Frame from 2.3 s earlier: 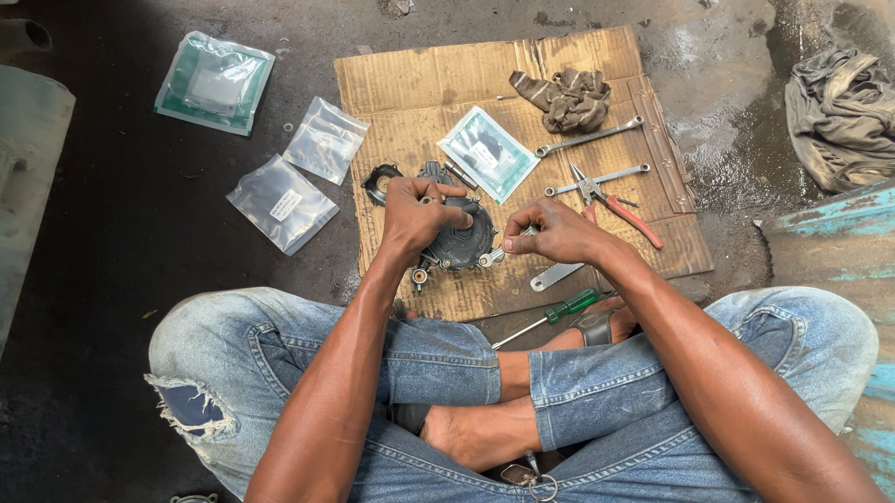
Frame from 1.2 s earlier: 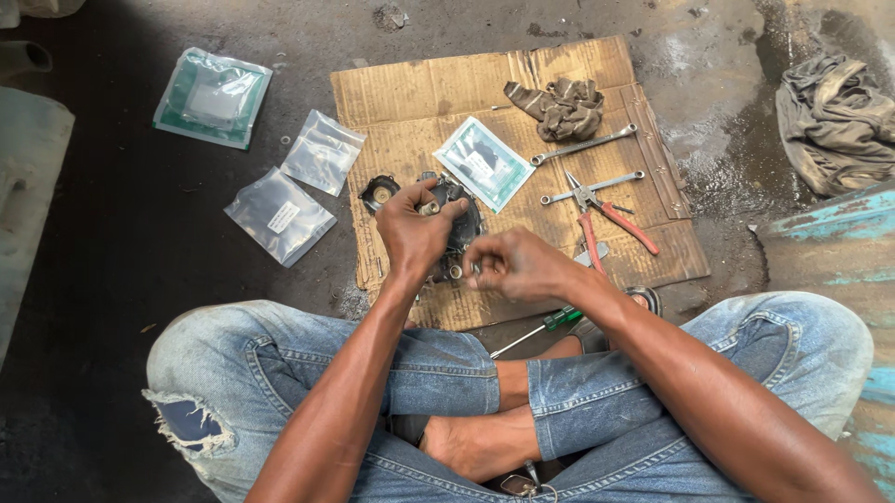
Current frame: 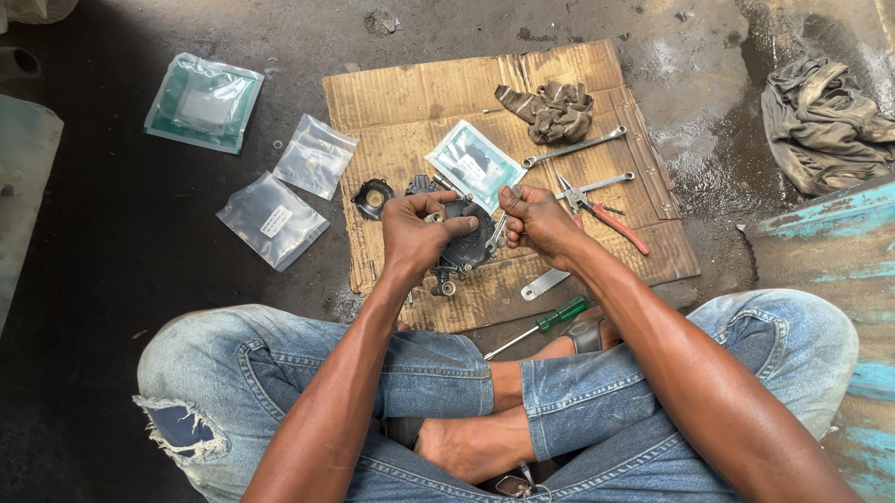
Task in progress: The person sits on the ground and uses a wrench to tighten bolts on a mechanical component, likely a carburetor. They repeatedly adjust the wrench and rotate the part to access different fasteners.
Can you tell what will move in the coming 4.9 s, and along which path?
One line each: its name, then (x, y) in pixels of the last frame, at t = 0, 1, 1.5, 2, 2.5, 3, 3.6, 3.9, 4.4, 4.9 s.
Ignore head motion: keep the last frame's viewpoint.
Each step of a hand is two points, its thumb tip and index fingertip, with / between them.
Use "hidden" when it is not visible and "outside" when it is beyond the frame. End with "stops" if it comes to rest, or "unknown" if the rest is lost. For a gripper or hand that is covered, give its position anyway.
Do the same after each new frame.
black round carburetor-like component: (461, 239) (436, 215) (435, 215) (454, 225) (456, 229) (451, 248) (469, 256) (468, 251) (475, 250) (471, 241)
small silver wrench: (501, 225) (499, 227) (478, 224) (460, 268) hidden hidden (497, 238) (493, 231) (499, 234) (507, 229)
left hand: (469, 225)/(446, 230) (427, 192)/(415, 203) (431, 191)/(415, 208) (456, 210)/(440, 214) (463, 218)/(446, 219) (455, 229)/(445, 223) (465, 247)/(463, 234) (460, 248)/(459, 238) (476, 253)/(459, 240) (484, 267)/(462, 200)
right hand: (500, 188)/(505, 208) (502, 218)/(506, 217) (485, 227)/(491, 228) (452, 297)/(468, 273) (440, 281)/(459, 262) (462, 230)/(468, 242) (503, 194)/(501, 231) (489, 200)/(490, 222) (497, 205)/(497, 228) (495, 214)/(498, 228)

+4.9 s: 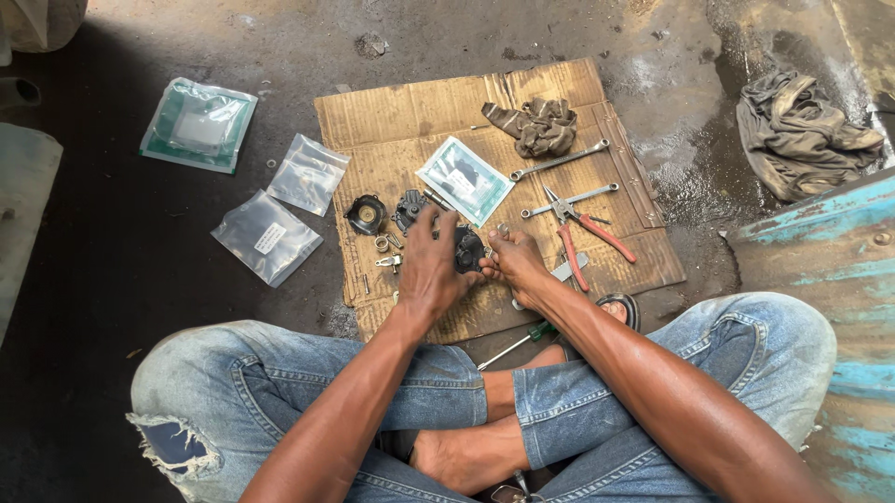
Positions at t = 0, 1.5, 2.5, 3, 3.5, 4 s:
small silver wrench: (498, 240) (482, 274) (485, 273) (483, 284) (486, 290) (488, 270)
left hand: (476, 278)/(453, 213) (469, 289)/(439, 218) (469, 270)/(435, 220) (476, 263)/(436, 230) (478, 264)/(429, 237) (473, 262)/(425, 220)
right hand: (486, 226)/(489, 240) (482, 279)/(496, 258) (477, 280)/(496, 270) (480, 287)/(505, 289) (477, 296)/(500, 313) (486, 270)/(496, 284)

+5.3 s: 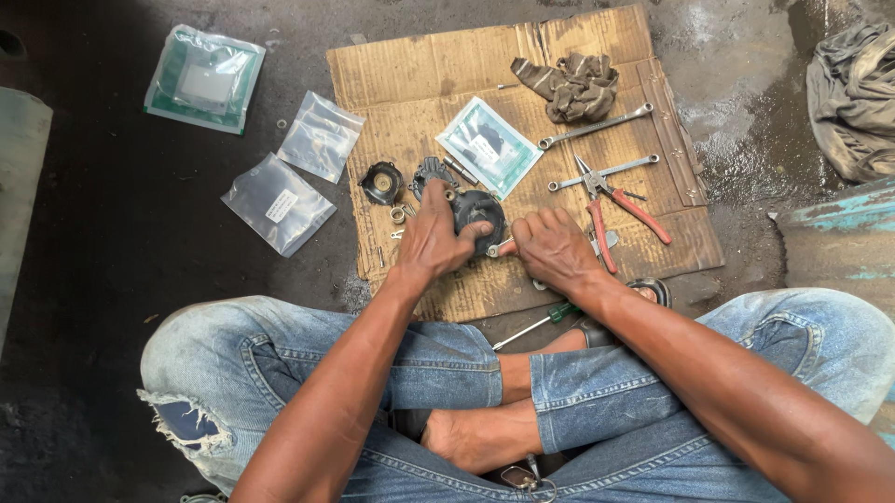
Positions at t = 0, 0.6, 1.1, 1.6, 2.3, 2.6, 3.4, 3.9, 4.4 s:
black round carburetor-like component: (475, 221) (474, 222) (476, 221) (478, 222) (481, 227) (482, 255) (492, 240) stops
small silver wrench: (501, 249) (498, 254) (495, 256) (497, 256) (529, 239) (537, 226) (540, 216) (535, 251) (513, 221)
left hand: (490, 228)/(446, 192) (487, 226)/(441, 191) (491, 226)/(445, 188) (495, 228)/(450, 188) (494, 241)/(468, 184) (483, 264)/(494, 206) (498, 280)/(500, 196) stops
right hand: (502, 250)/(526, 238) (499, 255)/(525, 256) (494, 251)/(509, 282) (502, 251)/(506, 286) (529, 248)/(530, 241) (535, 230)/(537, 226) (532, 221)/(532, 213) (522, 232)/(524, 238) (512, 226)/(521, 222)

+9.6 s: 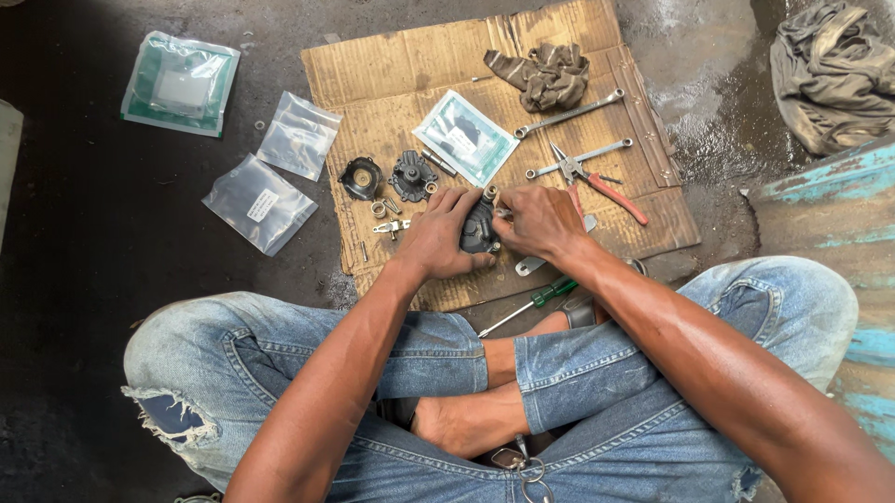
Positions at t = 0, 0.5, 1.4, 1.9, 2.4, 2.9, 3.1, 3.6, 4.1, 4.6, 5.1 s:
small silver wrench: (502, 212) (513, 197) (499, 203) (500, 203) (501, 202) (501, 201) (502, 203) stops
right hand: (498, 214)/(513, 215) (494, 208)/(509, 198) (494, 213)/(503, 196) (495, 210)/(506, 194) (488, 208)/(504, 226) (503, 211)/(510, 199) (504, 209)/(504, 188) (502, 209)/(503, 184) (501, 212)/(511, 207) (501, 206)/(497, 185) (504, 211)/(514, 202)

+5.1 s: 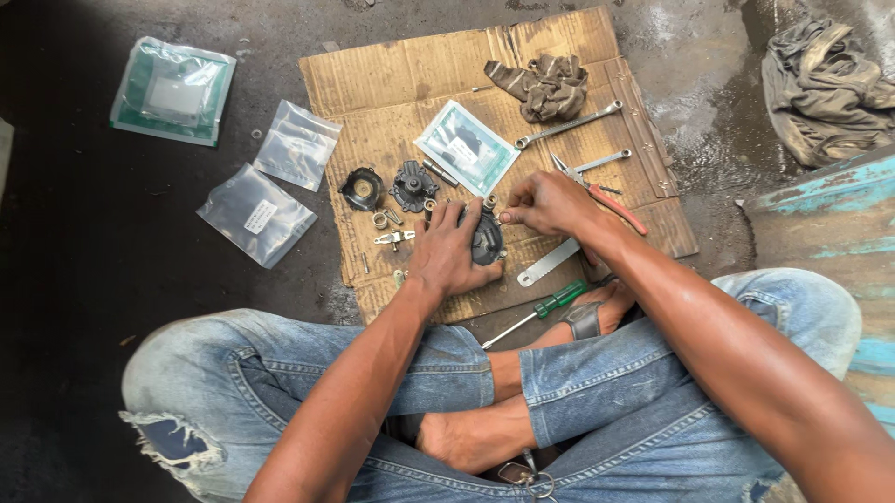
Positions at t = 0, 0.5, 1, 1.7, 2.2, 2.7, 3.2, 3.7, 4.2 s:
small silver wrench: (502, 218) (502, 217) (502, 220) (502, 231) (501, 216) (498, 215) (500, 218) (502, 219) (526, 203)
right hand: (503, 221)/(512, 211) (507, 220)/(507, 211) (507, 221)/(501, 210) (506, 230)/(505, 244) (504, 222)/(503, 214) (505, 219)/(506, 209) (505, 217)/(504, 211) (507, 218)/(508, 212) (517, 211)/(524, 213)

